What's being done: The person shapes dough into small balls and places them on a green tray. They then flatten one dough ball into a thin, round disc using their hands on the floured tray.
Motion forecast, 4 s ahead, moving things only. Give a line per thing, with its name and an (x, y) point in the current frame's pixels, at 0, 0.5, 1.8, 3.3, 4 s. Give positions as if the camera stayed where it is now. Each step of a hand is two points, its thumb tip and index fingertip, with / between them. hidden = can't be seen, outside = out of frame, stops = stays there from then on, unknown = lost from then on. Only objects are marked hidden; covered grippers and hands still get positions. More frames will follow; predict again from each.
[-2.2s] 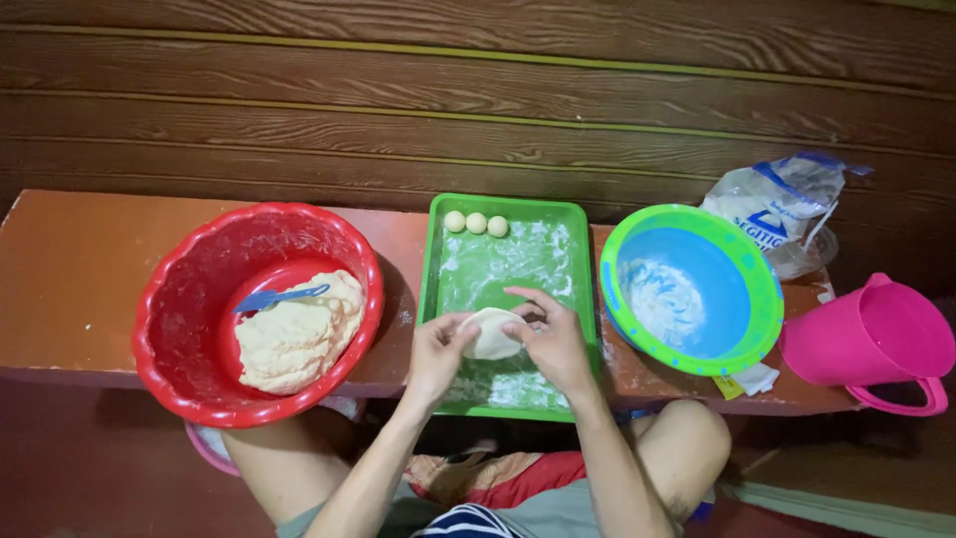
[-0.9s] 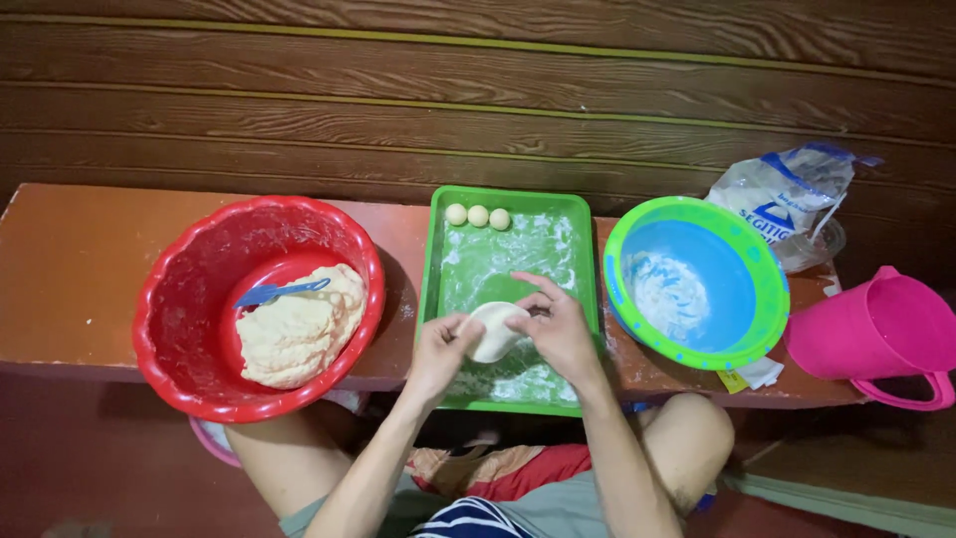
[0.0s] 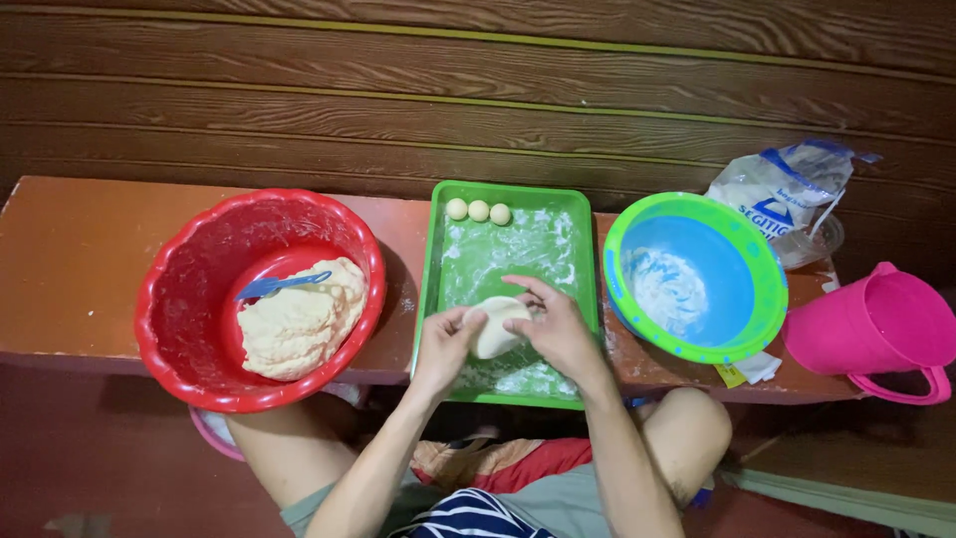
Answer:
left hand: (485, 311)/(490, 307) (487, 316)/(491, 313) (481, 311)/(488, 307) (506, 329)/(507, 323) (488, 319)/(489, 316)

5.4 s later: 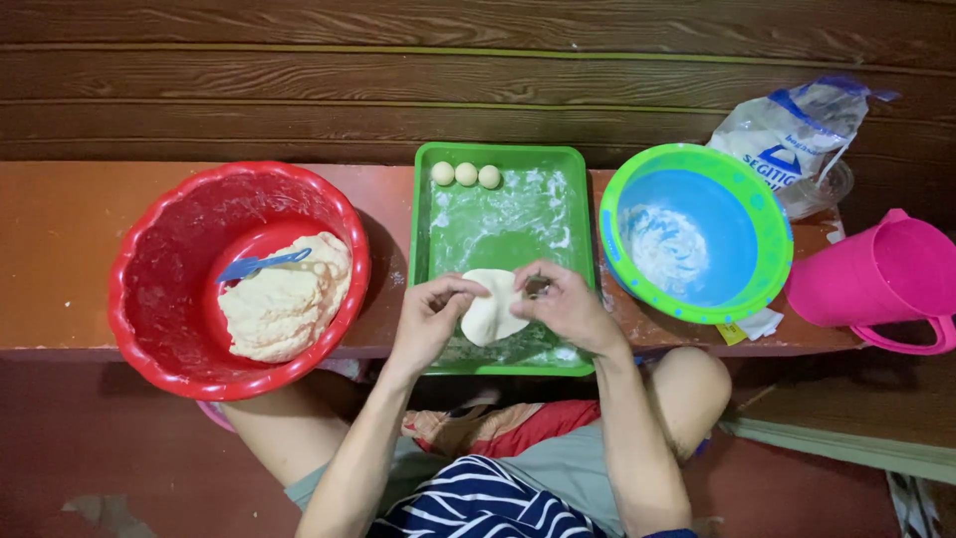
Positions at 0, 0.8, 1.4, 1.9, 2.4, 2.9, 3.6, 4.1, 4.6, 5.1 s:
flat dough disc: (491, 305) (529, 279) (465, 283) (472, 288) (466, 299) (468, 305) (469, 302) (466, 309) (478, 310) (473, 305)
left hand: (471, 294)/(484, 288) (448, 266)/(472, 264) (388, 261)/(464, 227) (403, 273)/(472, 240) (395, 280)/(471, 246) (389, 286)/(477, 248) (404, 273)/(476, 242) (394, 269)/(477, 244) (420, 275)/(499, 254) (409, 271)/(491, 248)
right hand: (509, 310)/(510, 288) (526, 288)/(512, 255) (459, 328)/(459, 306) (466, 324)/(466, 313) (465, 326)/(466, 321) (450, 322)/(522, 252) (468, 325)/(508, 269) (492, 334)/(494, 291) (487, 312)/(488, 303) (470, 333)/(478, 298)

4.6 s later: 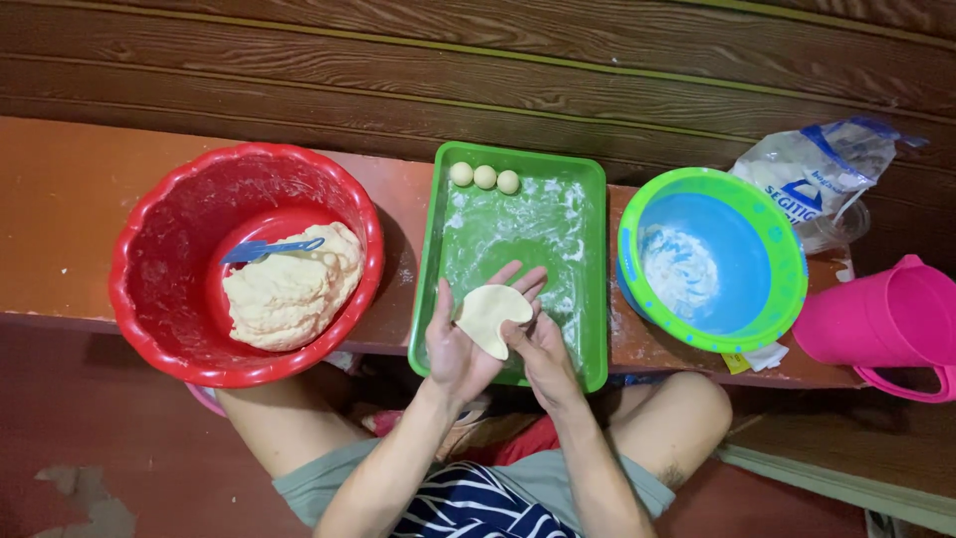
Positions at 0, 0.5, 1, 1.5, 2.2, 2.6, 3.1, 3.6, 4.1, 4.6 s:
flat dough disc: (491, 317) (487, 311) (493, 311) (492, 317) (490, 320) (492, 324) (499, 334) stops
left hand: (437, 277)/(518, 262) (425, 271)/(510, 255) (431, 277)/(514, 258) (434, 285)/(514, 265) (434, 281)/(518, 267) (444, 286)/(529, 273) (462, 296)/(529, 281) (464, 291)/(542, 286) (460, 289)/(543, 284) (454, 287)/(537, 282)
right hand: (501, 320)/(501, 310) (483, 340)/(492, 304) (479, 330)/(494, 298) (504, 304)/(495, 302) (532, 304)/(501, 299) (497, 310)/(497, 312) (519, 301)/(513, 313) (528, 297)/(516, 308) (501, 311)/(503, 315) (504, 307)/(498, 311)

